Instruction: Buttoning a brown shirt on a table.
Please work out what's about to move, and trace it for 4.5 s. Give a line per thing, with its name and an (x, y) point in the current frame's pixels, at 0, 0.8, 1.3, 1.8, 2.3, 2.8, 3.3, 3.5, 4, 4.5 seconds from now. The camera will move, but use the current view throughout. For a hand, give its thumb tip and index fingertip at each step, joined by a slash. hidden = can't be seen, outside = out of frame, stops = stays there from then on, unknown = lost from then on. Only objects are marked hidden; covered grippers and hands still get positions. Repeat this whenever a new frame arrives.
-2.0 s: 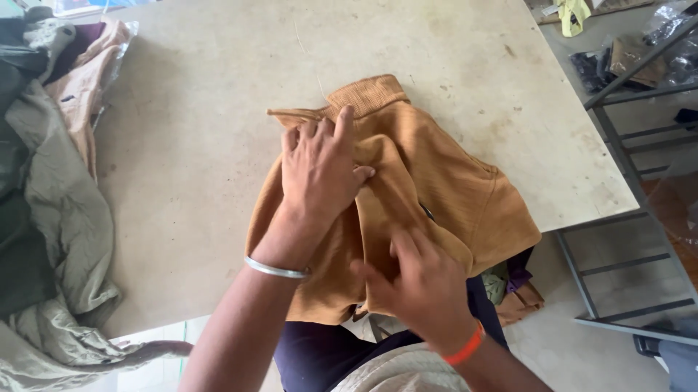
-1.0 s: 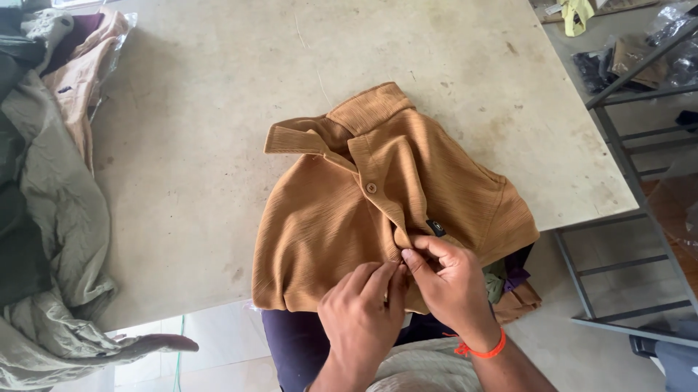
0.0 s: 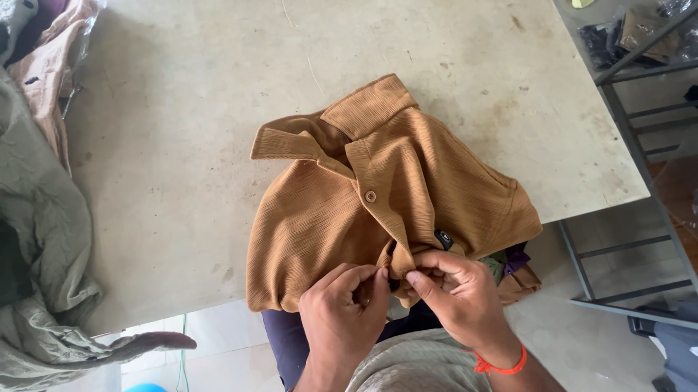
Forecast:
left hand: (383, 270)/(377, 270) (382, 276)/(378, 276) (383, 276)/(381, 276) (378, 278)/(379, 273) (395, 285)/(393, 276) (391, 286)/(394, 286) (393, 293)/(394, 292) (394, 296)/(399, 299) (396, 300)/(400, 304) (399, 291)/(387, 268)
right hand: (411, 278)/(402, 272) (409, 275)/(398, 267) (400, 284)/(401, 274) (398, 282)/(399, 270) (394, 283)/(407, 275) (401, 295)/(410, 277) (407, 295)/(406, 277) (409, 302)/(409, 286) (398, 300)/(410, 280) (408, 292)/(415, 276)

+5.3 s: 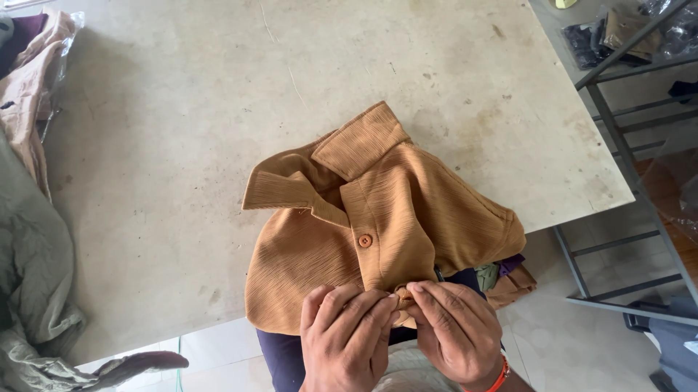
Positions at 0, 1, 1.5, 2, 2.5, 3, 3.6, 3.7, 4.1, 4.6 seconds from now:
brown button-up shirt: (376, 237) (373, 239) (380, 236) (375, 195) (367, 148) (348, 166) (331, 194) (331, 197) (322, 191) (322, 167)
left hand: (397, 311)/(392, 296) (391, 327)/(395, 291) (362, 227)/(334, 168) (329, 95)/(309, 30) (295, 13)/outside (256, 252)/(278, 208) (268, 344)/(281, 309) (279, 345)/(291, 311) (98, 346)/(99, 311) (203, 327)/(206, 299)
right hand: (414, 298)/(418, 282) (404, 306)/(412, 299) (395, 203)/(400, 200) (358, 53)/(368, 52) (417, 37)/outside (586, 119)/(589, 110) (490, 275)/(497, 227) (480, 284)/(488, 229) (621, 145)/(595, 127) (444, 261)/(490, 209)

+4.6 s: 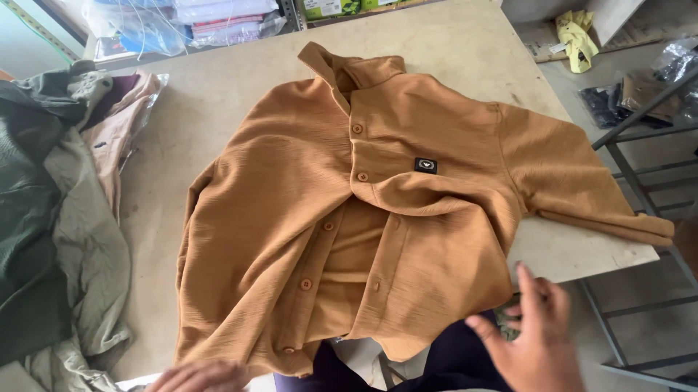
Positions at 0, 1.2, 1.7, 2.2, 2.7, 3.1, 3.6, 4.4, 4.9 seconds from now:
brown button-up shirt: (354, 212) (357, 207) (378, 212) (396, 212) (398, 231) (392, 234) (384, 216) (386, 228) (384, 227)
left hand: (230, 358)/(237, 329) outside/(255, 383) (281, 173)/(275, 138) (285, 162)/(266, 129) (283, 160)/(267, 122) (364, 203)/(348, 160) (356, 179)/(349, 146) (368, 241)/(367, 228) (372, 242)/(362, 233)
right hand: (474, 316)/(522, 264) (442, 132)/(452, 91) (442, 204)/(447, 189) (367, 391)/(385, 389) unknown

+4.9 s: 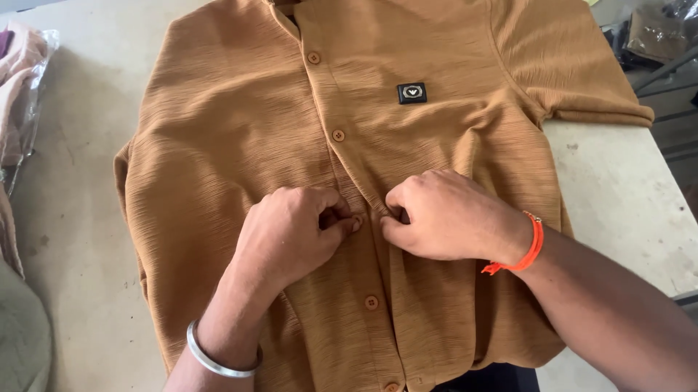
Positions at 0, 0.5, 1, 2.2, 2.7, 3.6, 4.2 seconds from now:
left hand: (348, 226)/(334, 217) (352, 228)/(333, 229) (347, 233)/(331, 237) (351, 221)/(341, 235) (348, 218)/(337, 237) (360, 214)/(363, 218) (369, 218)/(363, 220)
right hand: (386, 223)/(414, 225) (387, 219)/(380, 206) (389, 223)/(382, 209) (383, 219)/(380, 216) stops

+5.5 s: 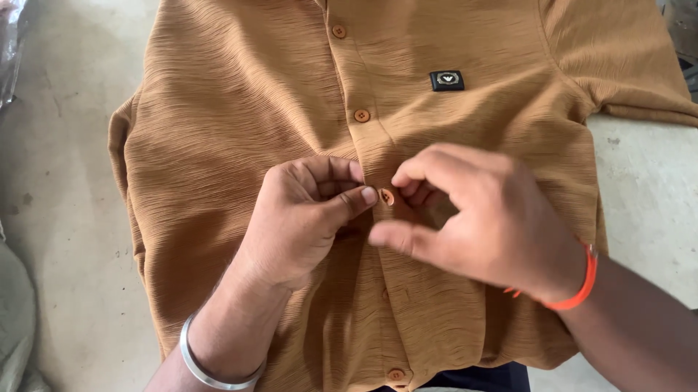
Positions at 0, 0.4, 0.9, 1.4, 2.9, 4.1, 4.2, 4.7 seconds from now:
brown button-up shirt: (376, 196) (377, 197) (377, 195) (376, 196) (374, 196) (351, 145) (349, 145) (348, 158)
left hand: (371, 190)/(369, 179) (375, 197)/(362, 160) (375, 197)/(386, 176) (377, 206)/(372, 194) (354, 195)/(352, 142) (304, 79)/outside (294, 71)/outside (334, 172)/(319, 159)
right hand: (383, 228)/(399, 193) (388, 212)/(405, 193) (404, 192)/(413, 181) (406, 194)/(412, 184) (399, 198)/(399, 163) (385, 74)/(381, 15) (384, 71)/(380, 16) (382, 66)/(378, 25)

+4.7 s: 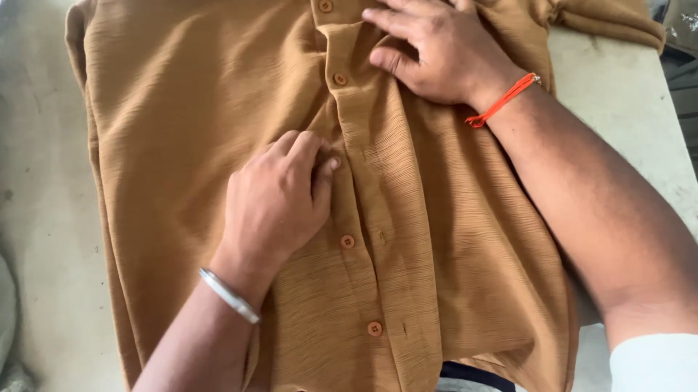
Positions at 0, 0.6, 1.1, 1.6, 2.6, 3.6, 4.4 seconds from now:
brown button-up shirt: (344, 147) (363, 147) (363, 141) (367, 149) stops
left hand: (329, 159)/(315, 147) (359, 164)/(350, 159) (356, 160)/(350, 152) (354, 157)/(350, 160) (367, 162)/(361, 168) (361, 150)/(357, 169) (368, 151)/(360, 167)
right hand: (375, 56)/(371, 15) (400, 100)/(406, 122) (383, 173)/(410, 164) (408, 162)/(413, 170) (399, 168)/(412, 165) (402, 165)/(396, 155) (395, 165)/(394, 158)

